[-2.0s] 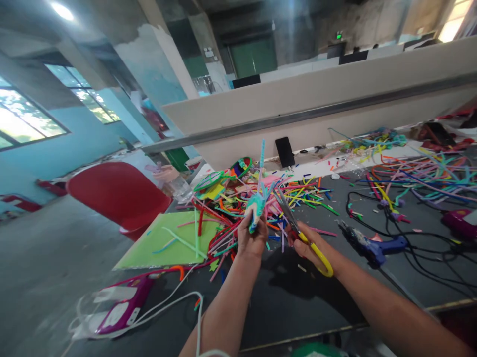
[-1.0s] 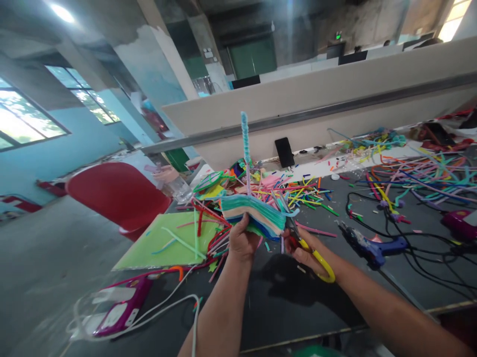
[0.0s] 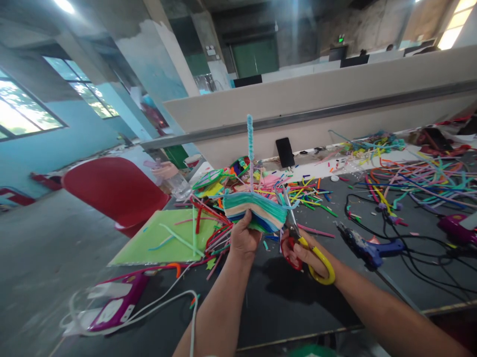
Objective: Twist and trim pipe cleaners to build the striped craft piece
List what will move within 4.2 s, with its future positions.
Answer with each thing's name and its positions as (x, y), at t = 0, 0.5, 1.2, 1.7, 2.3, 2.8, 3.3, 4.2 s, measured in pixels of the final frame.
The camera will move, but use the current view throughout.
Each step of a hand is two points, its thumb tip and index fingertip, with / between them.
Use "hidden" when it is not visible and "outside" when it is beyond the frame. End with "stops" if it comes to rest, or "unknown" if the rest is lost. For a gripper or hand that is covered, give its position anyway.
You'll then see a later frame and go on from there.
striped pipe cleaner craft piece: (255, 208) (256, 208) (256, 208) (255, 207) (257, 208) (260, 208) (263, 207) (303, 223)
yellow and red handled scissors: (300, 241) (300, 240) (301, 242) (301, 240) (302, 239) (305, 239) (300, 232) (318, 248)
left hand: (249, 209)/(247, 204) (250, 209)/(248, 202) (251, 209)/(247, 202) (251, 208)/(247, 201) (253, 207)/(251, 200) (255, 208)/(252, 201) (260, 210)/(252, 201) unknown
right hand: (298, 247)/(286, 241) (297, 245)/(287, 239) (290, 248)/(289, 241) (290, 246)/(288, 239) (289, 243)/(291, 240) (293, 238)/(295, 240) (300, 231)/(299, 213) (319, 206)/(313, 206)

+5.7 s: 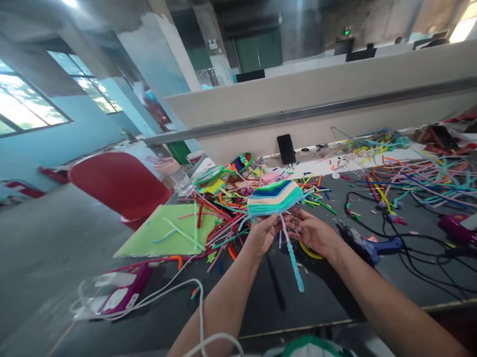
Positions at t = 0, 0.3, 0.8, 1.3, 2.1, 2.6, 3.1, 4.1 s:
striped pipe cleaner craft piece: (275, 199) (284, 203) (299, 199) (288, 210) (290, 225) (288, 222) (279, 214) (291, 209)
left hand: (278, 215)/(277, 204) (289, 220)/(287, 207) (267, 214)/(269, 198) (270, 210)/(275, 205) (274, 219)/(278, 216) (270, 219)/(274, 217) (263, 212)/(266, 211) (272, 224)/(277, 217)
right hand: (300, 226)/(293, 209) (298, 218)/(295, 213) (307, 211)/(303, 210) (295, 220)/(291, 218) (305, 218)/(301, 215) (310, 211)/(304, 213) (306, 223)/(303, 212) (313, 209)/(313, 211)

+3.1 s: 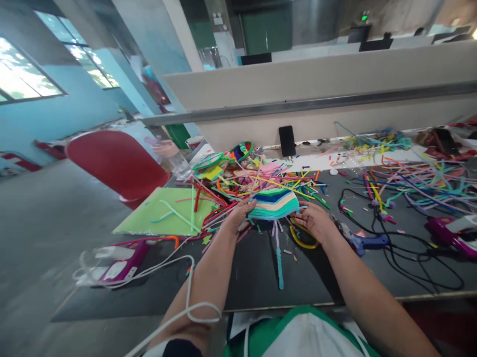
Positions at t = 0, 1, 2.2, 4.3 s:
striped pipe cleaner craft piece: (274, 204) (286, 200) (302, 184) (301, 186)
left hand: (258, 201)/(262, 200) (266, 213)/(271, 207) (248, 193)/(250, 192) (242, 207)/(248, 200)
right hand: (299, 214)/(297, 204) (306, 201)/(307, 203) (325, 194)/(326, 197) (322, 196)/(323, 198)

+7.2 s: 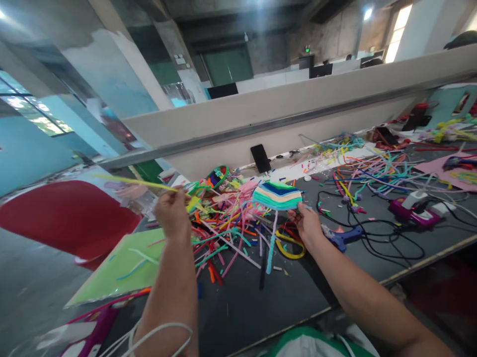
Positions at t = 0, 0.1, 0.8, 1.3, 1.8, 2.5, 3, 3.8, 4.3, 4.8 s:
striped pipe cleaner craft piece: (277, 196) (277, 197) (279, 198) (285, 191) (288, 190) (280, 198) (279, 197) (274, 200) (272, 201) (267, 204)
long yellow pipe cleaner: hidden (159, 195) (217, 211) (166, 224) (183, 220) (210, 214) (224, 215) (239, 221) (248, 225) (240, 229)
right hand: (299, 202)/(300, 205) (298, 203)/(300, 205) (300, 202)/(301, 204) (304, 200)/(305, 203) (307, 201)/(307, 201) (299, 202)/(300, 204) (299, 203)/(300, 205) (294, 205)/(296, 206) (292, 205)/(295, 207) (290, 207)/(290, 208)

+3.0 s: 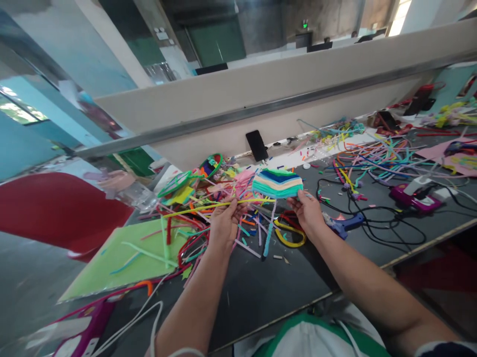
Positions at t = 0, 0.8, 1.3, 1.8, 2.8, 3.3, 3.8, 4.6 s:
striped pipe cleaner craft piece: (277, 184) (272, 188) (270, 189) (265, 193) (253, 192) (255, 192) (254, 191) (259, 194)
long yellow pipe cleaner: (219, 205) (235, 211) (245, 214) (237, 219) (229, 218) (240, 215) (251, 213) (260, 214)
left hand: (238, 200)/(237, 199) (253, 205)/(253, 205) (259, 209)/(258, 211) (268, 211)/(268, 209) (262, 209)/(259, 205) (263, 210)/(262, 207) (262, 210)/(260, 205) (269, 214)/(268, 207)
right hand: (299, 190)/(300, 193) (294, 193)/(296, 194) (292, 193)/(294, 195) (290, 195)/(290, 196) (286, 201)/(288, 197) (288, 201)/(287, 203) (281, 204)/(287, 194) (274, 211)/(276, 209)

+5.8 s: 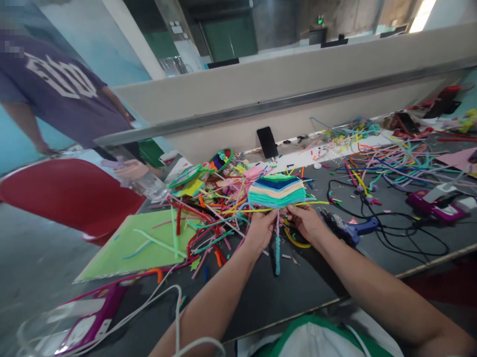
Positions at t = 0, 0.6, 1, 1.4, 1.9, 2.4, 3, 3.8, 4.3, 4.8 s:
striped pipe cleaner craft piece: (277, 191) (286, 190) (289, 189) (285, 191) (292, 184) (278, 193) (274, 191) stops
long yellow pipe cleaner: (282, 207) (284, 206) (288, 204) (287, 204) (288, 199) (276, 207) (267, 207) stops
left hand: (280, 210)/(281, 208) (275, 209)/(276, 205) (266, 205)/(267, 209) (260, 203)/(259, 204) (269, 203)/(267, 203) (282, 210)/(281, 209) (279, 207)/(277, 210) (275, 206)/(275, 212) stops
right hand: (288, 207)/(288, 208) (294, 202)/(293, 203) (294, 201)/(296, 199) (292, 203)/(292, 201) (299, 198)/(299, 195) (288, 206)/(289, 200) (288, 206)/(287, 207) (294, 201)/(297, 201) stops

